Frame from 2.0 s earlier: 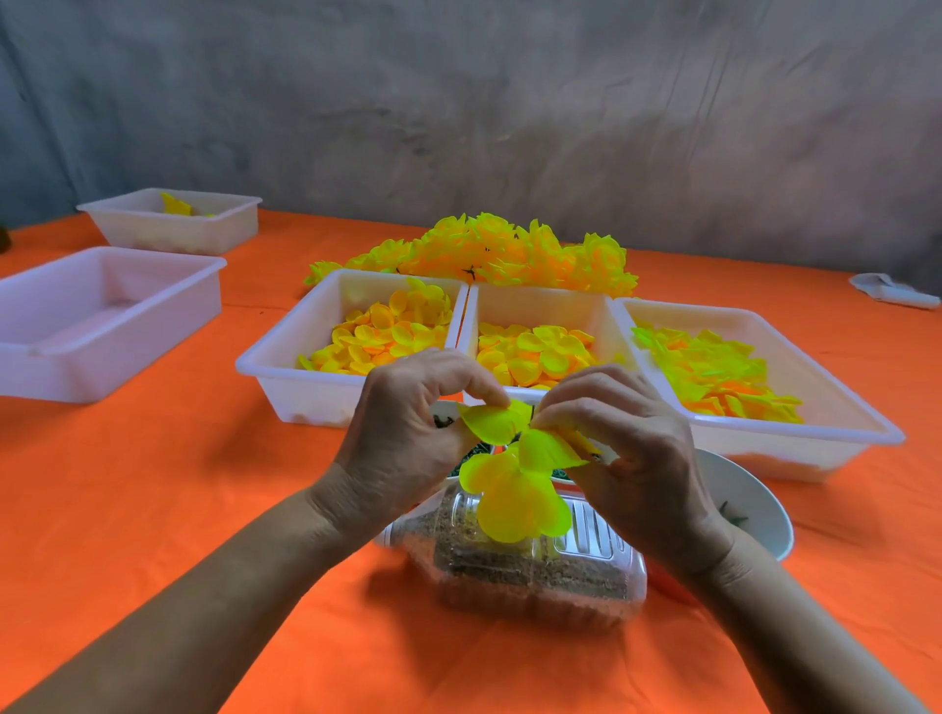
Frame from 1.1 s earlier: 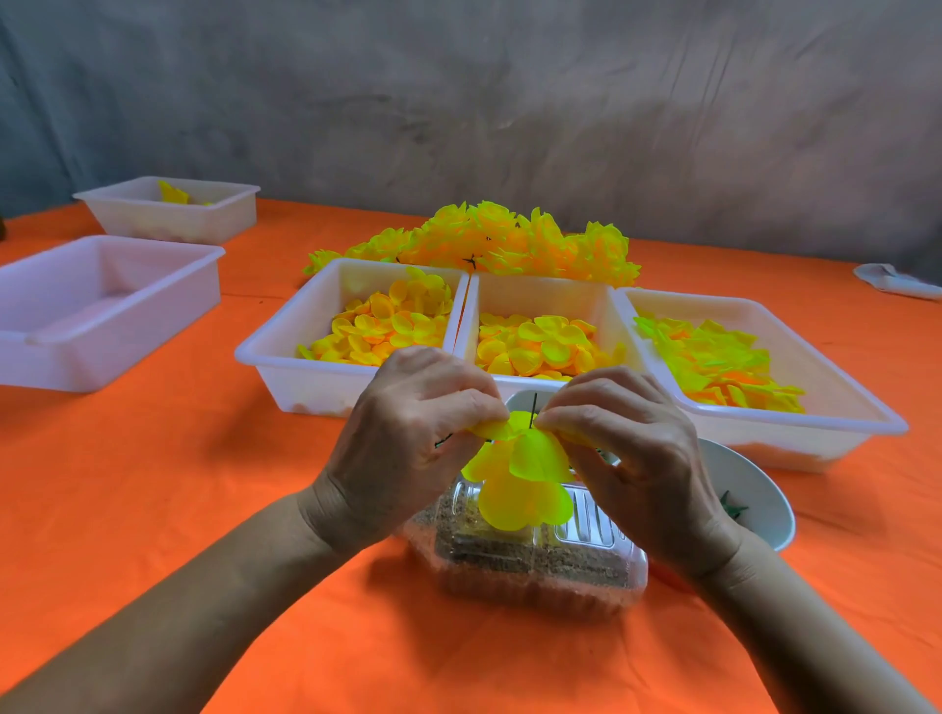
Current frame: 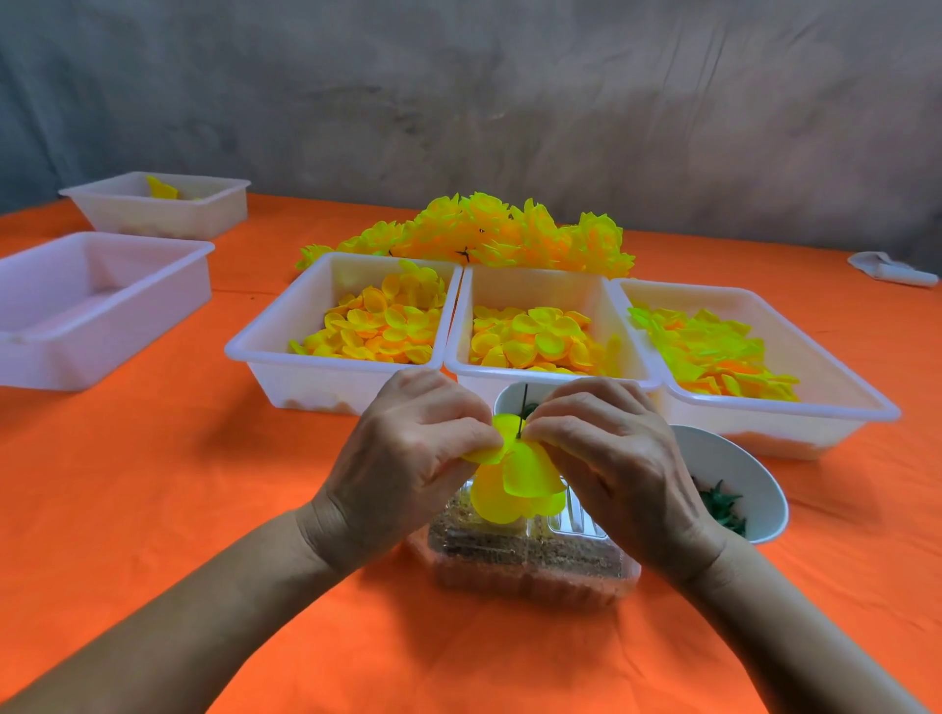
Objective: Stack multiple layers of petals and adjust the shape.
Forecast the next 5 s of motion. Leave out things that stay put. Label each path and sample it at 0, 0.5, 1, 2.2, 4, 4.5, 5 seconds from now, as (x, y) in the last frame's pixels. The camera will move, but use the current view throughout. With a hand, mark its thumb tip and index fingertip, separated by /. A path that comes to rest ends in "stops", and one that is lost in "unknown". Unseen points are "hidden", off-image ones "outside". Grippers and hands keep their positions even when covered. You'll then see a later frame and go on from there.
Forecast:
yellow artificial flower on wire stem: (512, 493) (516, 492) (518, 486) (522, 486) hidden hidden (529, 483)
rounded yellow petal layer: (518, 453) (514, 467) (515, 472) (523, 474) hidden hidden hidden
pointed yellow-green petal layer: hidden hidden hidden hidden (682, 324) (639, 320) (572, 315)
left hand: (492, 432)/(489, 437) (488, 446)/(488, 452) (484, 470)/(490, 465) (529, 444)/(518, 443) unknown
right hand: (537, 427)/(527, 426) (537, 439)/(525, 440) (550, 450)/(522, 446) (571, 441)/(553, 436) (701, 328)/(707, 318) unknown

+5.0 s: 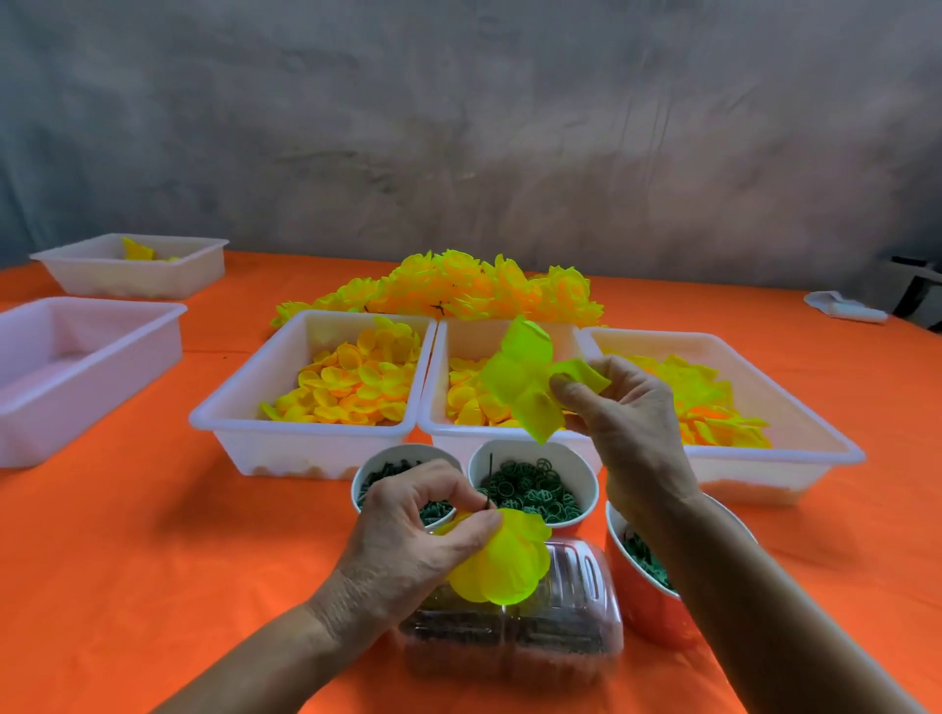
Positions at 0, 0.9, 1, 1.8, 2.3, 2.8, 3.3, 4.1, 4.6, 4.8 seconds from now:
pointed yellow-green petal layer: (536, 377) (485, 442) (483, 445) (491, 455) (482, 465) (474, 474) (477, 479) (481, 511) (483, 530) (480, 531)
right hand: (548, 378)/(561, 375) (498, 470)/(498, 446) (501, 468)/(501, 447) (492, 459)/(493, 444) unknown

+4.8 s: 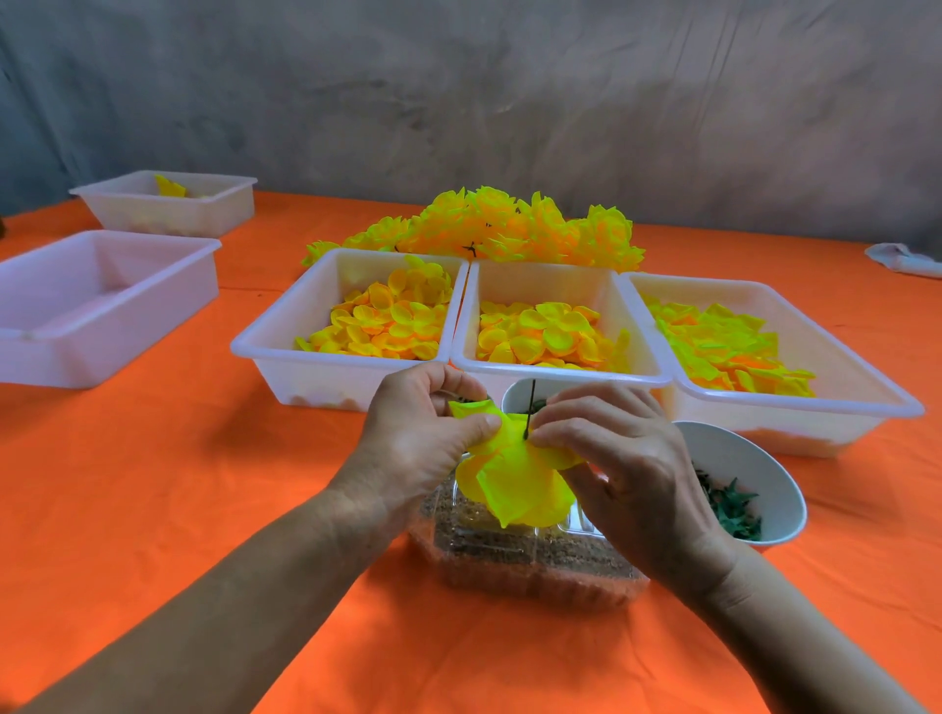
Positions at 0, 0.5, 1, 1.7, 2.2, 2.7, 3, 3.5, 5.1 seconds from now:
yellow artificial flower on wire stem: (518, 487) (517, 481) (529, 482) (530, 475) (530, 476) (532, 478) (533, 476) (530, 477) hidden
pointed yellow-green petal layer: hidden hidden hidden hidden (717, 326) (694, 286) (609, 319) (538, 350) (512, 417)
left hand: (499, 422)/(489, 394) (500, 421)/(514, 398) (540, 437)/(537, 432) (544, 439)/(534, 441) (550, 447)/(527, 443) (549, 447)/(527, 446) (550, 442)/(535, 445) (546, 440)/(530, 444) unknown
right hand: (547, 436)/(536, 436) (552, 457)/(533, 451) (543, 493)/(530, 463) (708, 372)/(698, 379) (736, 338)/(745, 324) (694, 307)/(705, 291) (606, 346)/(626, 317) (553, 367)/(535, 353) (530, 391)/(530, 400)

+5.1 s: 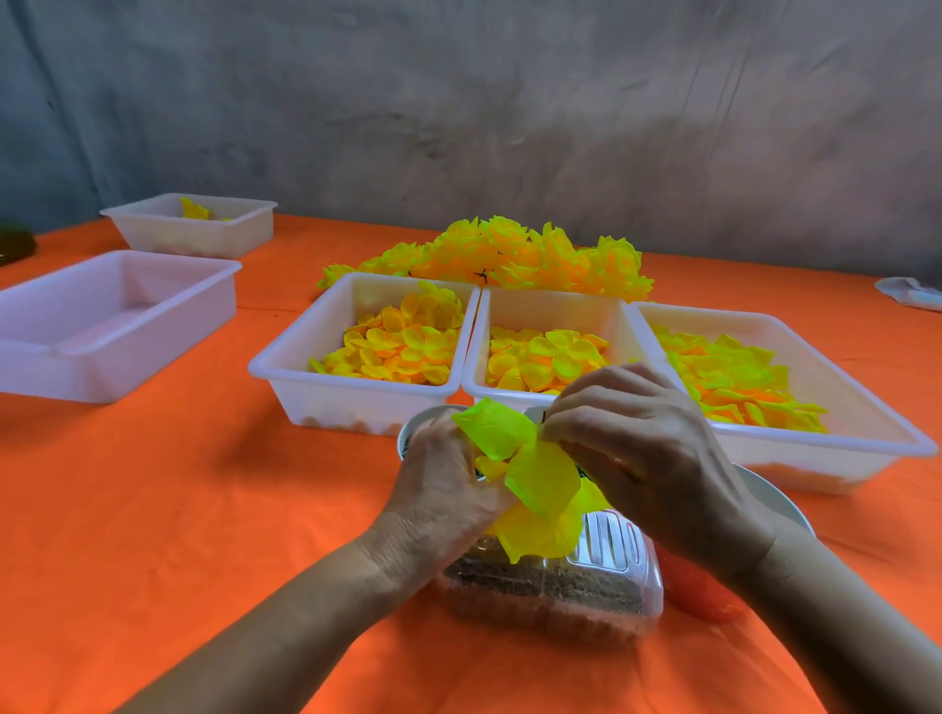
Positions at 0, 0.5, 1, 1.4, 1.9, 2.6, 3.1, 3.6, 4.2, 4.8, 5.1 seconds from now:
pointed yellow-green petal layer: (524, 449) (536, 449) (537, 474) (537, 481) (539, 489) (549, 493) (553, 493) (554, 491) (556, 490) (557, 490) hidden
pointed yellow-green petal layer: hidden hidden hidden hidden hidden hidden hidden (697, 373) (740, 316) (593, 358) (562, 378)
right hand: (542, 424)/(541, 432) (554, 433)/(548, 431) (550, 448)/(545, 451) (547, 454)/(546, 462) (556, 470)/(535, 475) (603, 446)/(590, 428) (711, 402)/(679, 393) (701, 393)/(692, 381) (743, 321)/(750, 319) (594, 372)/(603, 354) (565, 396)/(572, 378)

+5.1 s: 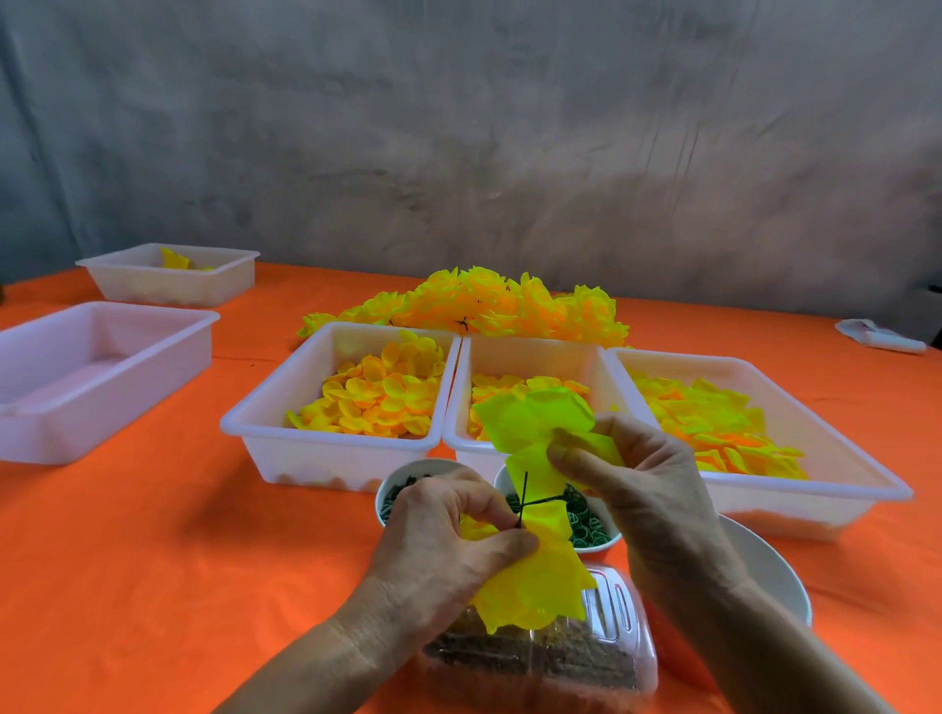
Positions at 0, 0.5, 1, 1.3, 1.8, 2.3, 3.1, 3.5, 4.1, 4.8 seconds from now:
pointed yellow-green petal layer: (542, 433) (533, 446) (524, 457) (524, 464) (519, 472) (515, 481) (516, 529) (520, 541) (519, 549) (522, 550)
left hand: (548, 540)/(525, 539) (544, 534)/(523, 530) (545, 534)/(526, 535) (543, 532)/(524, 531) (531, 533)/(529, 524) (525, 538)/(533, 516) (498, 503)/(501, 467) (498, 510)/(495, 519) (475, 542)/(491, 554) (535, 533)/(524, 538)
right hand: (545, 453)/(552, 433) (544, 480)/(523, 462) (539, 495)/(525, 477) (519, 487)/(515, 483) (532, 483)/(519, 472) (535, 483)/(530, 474) (533, 499)/(528, 510) (530, 522)/(527, 527) (536, 533)/(521, 548) (596, 553)/(577, 535)

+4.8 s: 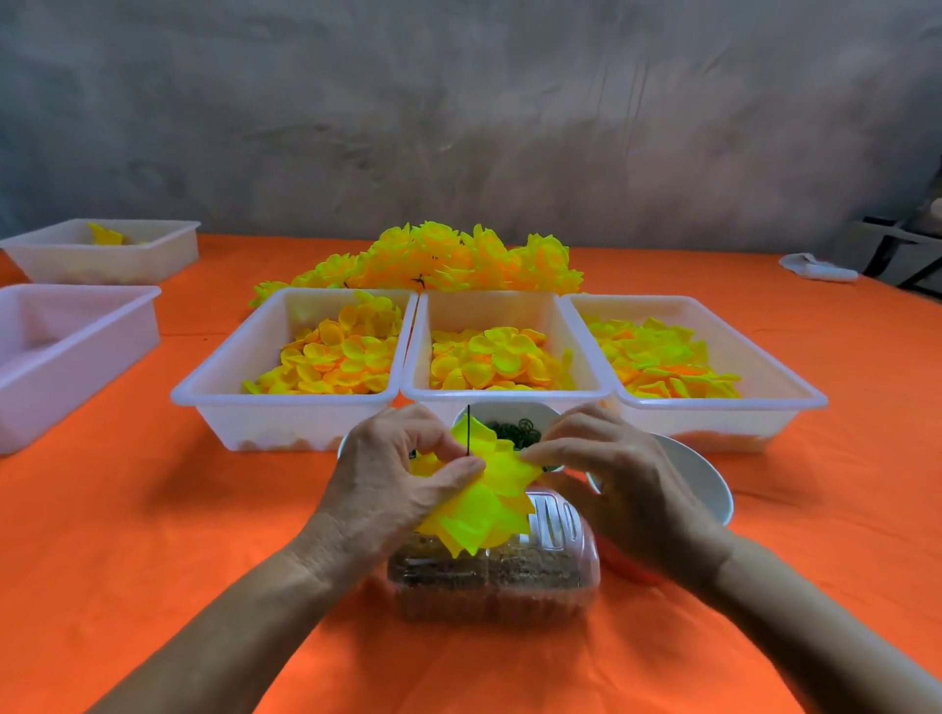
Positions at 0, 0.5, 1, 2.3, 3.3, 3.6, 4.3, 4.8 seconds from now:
green star-shaped plastic calyx: hidden hidden hidden (638, 456) (468, 385) (464, 406) (463, 411) (468, 435)
right hand: (543, 476)/(524, 462) (646, 511)/(652, 512) (623, 496)/(615, 495) (638, 449)/(630, 436) (486, 388)/(472, 368) (477, 407)/(467, 392) (468, 412)/(459, 401) (463, 428)/(461, 418)

